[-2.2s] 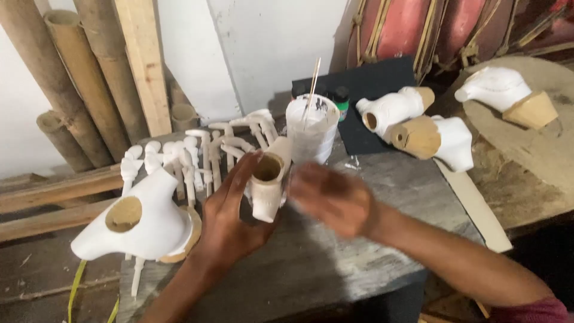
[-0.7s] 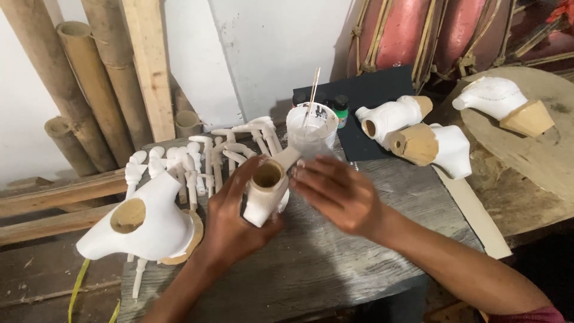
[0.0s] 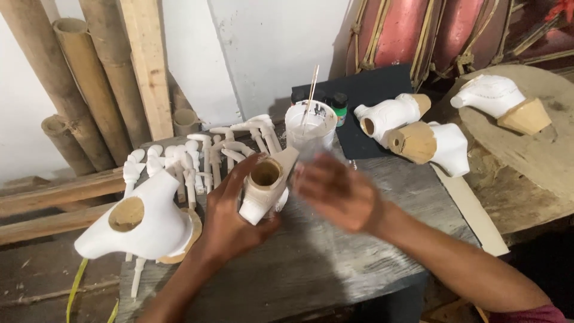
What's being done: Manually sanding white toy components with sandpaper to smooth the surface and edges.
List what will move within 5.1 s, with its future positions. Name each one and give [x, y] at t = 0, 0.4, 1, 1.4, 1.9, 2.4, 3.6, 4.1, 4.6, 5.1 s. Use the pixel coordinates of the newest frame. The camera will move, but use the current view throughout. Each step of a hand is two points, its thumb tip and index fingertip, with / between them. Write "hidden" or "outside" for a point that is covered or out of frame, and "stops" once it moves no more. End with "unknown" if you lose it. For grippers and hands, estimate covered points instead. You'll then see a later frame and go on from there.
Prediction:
folded gray sandpaper: [303, 167] [302, 175] [301, 173] [308, 154] [301, 165] [295, 183] [297, 180] [303, 166] [296, 189] [310, 157]
left hand: [270, 210]/[259, 155] [269, 208]/[257, 153] [271, 205]/[257, 154] [271, 207]/[259, 153] [271, 208]/[258, 156] [275, 206]/[258, 154] [272, 210]/[255, 159] [274, 209]/[257, 157] [281, 206]/[257, 160] [275, 209]/[257, 155]
right hand: [301, 191]/[296, 191] [283, 211]/[286, 213] [286, 211]/[284, 212] [297, 178]/[295, 179] [292, 201]/[288, 200] [286, 223]/[279, 219] [297, 221]/[291, 211] [293, 197]/[297, 193] [282, 233]/[282, 227] [294, 191]/[299, 184]

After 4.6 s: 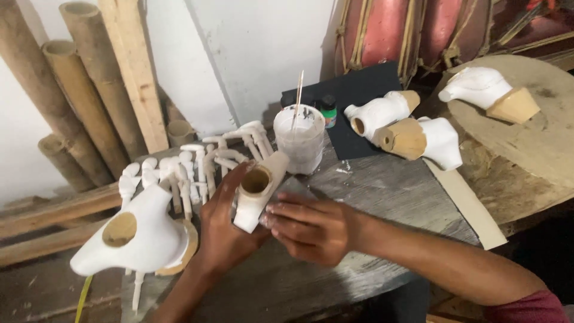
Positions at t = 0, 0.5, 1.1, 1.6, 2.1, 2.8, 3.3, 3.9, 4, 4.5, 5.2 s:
folded gray sandpaper: [287, 194] [300, 161] [282, 192] [293, 164] [288, 165] [289, 162] [289, 165] [291, 190] [290, 188] [274, 216] [310, 211]
right hand: [275, 238]/[275, 232] [286, 195]/[290, 189] [281, 212]/[281, 209] [281, 192]/[288, 188] [277, 178]/[282, 179] [290, 169]/[284, 176] [294, 183]/[286, 176] [281, 221]/[282, 217] [287, 224]/[284, 219] [273, 242]/[278, 241] [312, 220]/[317, 217]

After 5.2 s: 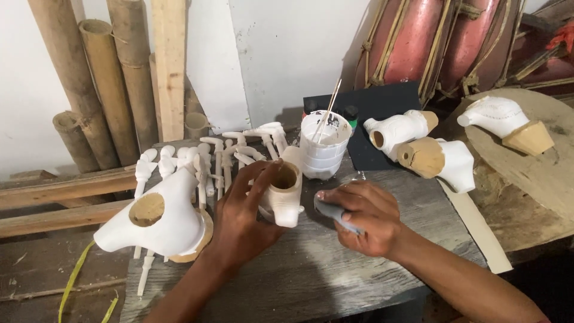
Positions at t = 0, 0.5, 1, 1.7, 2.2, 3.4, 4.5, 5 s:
folded gray sandpaper: [334, 214] [343, 193] [346, 181] [325, 180] [312, 184] [312, 187] [321, 183] [316, 183]
left hand: [286, 210]/[277, 163] [284, 218]/[280, 162] [292, 215]/[279, 166] [294, 209]/[277, 171] [295, 207]/[278, 172] [296, 205]/[277, 175] [293, 204]/[277, 174] [278, 202]/[263, 156]
right hand: [335, 222]/[339, 221] [344, 190]/[359, 206] [352, 185]/[361, 186] [325, 188]/[324, 178] [324, 192]/[310, 181] [324, 190]/[314, 181] [329, 187]/[321, 181] [323, 182]/[306, 179]

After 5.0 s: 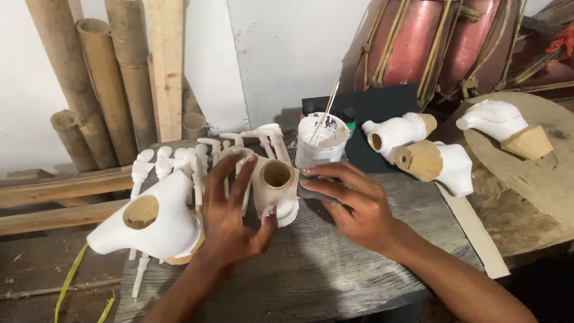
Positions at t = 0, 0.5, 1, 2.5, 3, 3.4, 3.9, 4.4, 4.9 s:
folded gray sandpaper: [309, 188] [331, 172] [301, 190] [308, 189] [303, 187] [293, 199] stops
left hand: [271, 207]/[257, 161] [281, 214]/[258, 166] [289, 218]/[257, 172] stops
right hand: [316, 188]/[300, 185] [337, 171]/[325, 167] [306, 201]/[297, 199] [297, 194]/[297, 198] [293, 208]/[286, 208] [289, 218]/[284, 218] [294, 222]/[289, 218] [301, 217]/[291, 212] [301, 214]/[291, 211]

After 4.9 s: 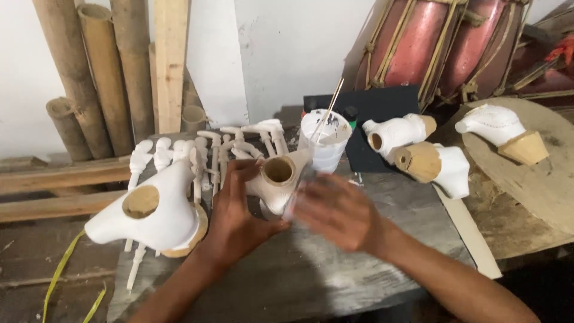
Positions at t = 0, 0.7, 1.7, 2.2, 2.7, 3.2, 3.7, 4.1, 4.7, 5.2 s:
folded gray sandpaper: [298, 196] [304, 180] [304, 187] [301, 196] [312, 173] [314, 164] [312, 169] [310, 171] [308, 181] [297, 211]
left hand: [290, 215]/[258, 167] [294, 217]/[256, 166] [291, 219]/[254, 165] [288, 217]/[255, 168] [291, 218]/[256, 166] [292, 219]/[256, 166] [272, 200]/[259, 164] [244, 196]/[255, 163] [281, 203]/[255, 173] [276, 199]/[253, 178]
right hand: [304, 210]/[294, 206] [299, 202]/[297, 195] [300, 204]/[296, 192] [300, 211]/[295, 211] [310, 191]/[302, 186] [308, 190]/[300, 184] [311, 192]/[296, 189] [314, 188]/[296, 187] [311, 194]/[297, 188] [295, 228]/[288, 224]

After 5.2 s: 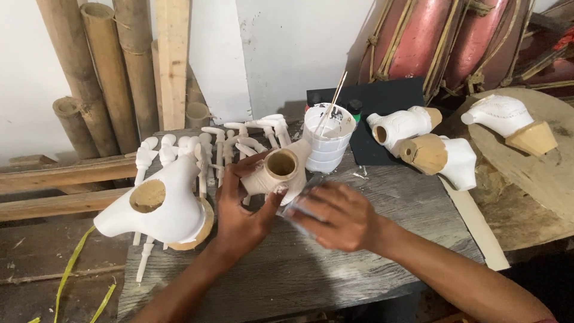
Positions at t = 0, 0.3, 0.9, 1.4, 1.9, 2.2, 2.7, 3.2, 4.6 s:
beige carved wooden puppet torso: [280, 174] [276, 172] [282, 174] [293, 173] stops
folded gray sandpaper: [301, 202] [308, 194] [300, 202] [335, 188] [336, 183] [334, 184] [337, 181] [353, 167] [331, 202]
left hand: [281, 189]/[257, 169] [279, 189]/[252, 171] [290, 194]/[262, 174] [285, 197]/[291, 177] [289, 199]/[295, 171] [285, 191]/[290, 166] [279, 188]/[289, 172] [280, 190]/[288, 165] [282, 188]/[287, 162]
right hand: [300, 219]/[293, 215] [299, 217]/[294, 209] [310, 211]/[305, 208] [318, 179]/[318, 182] [325, 178]/[322, 171] [319, 179]/[316, 166] [322, 174]/[316, 165] [359, 166]/[354, 154] [315, 201]/[325, 198]

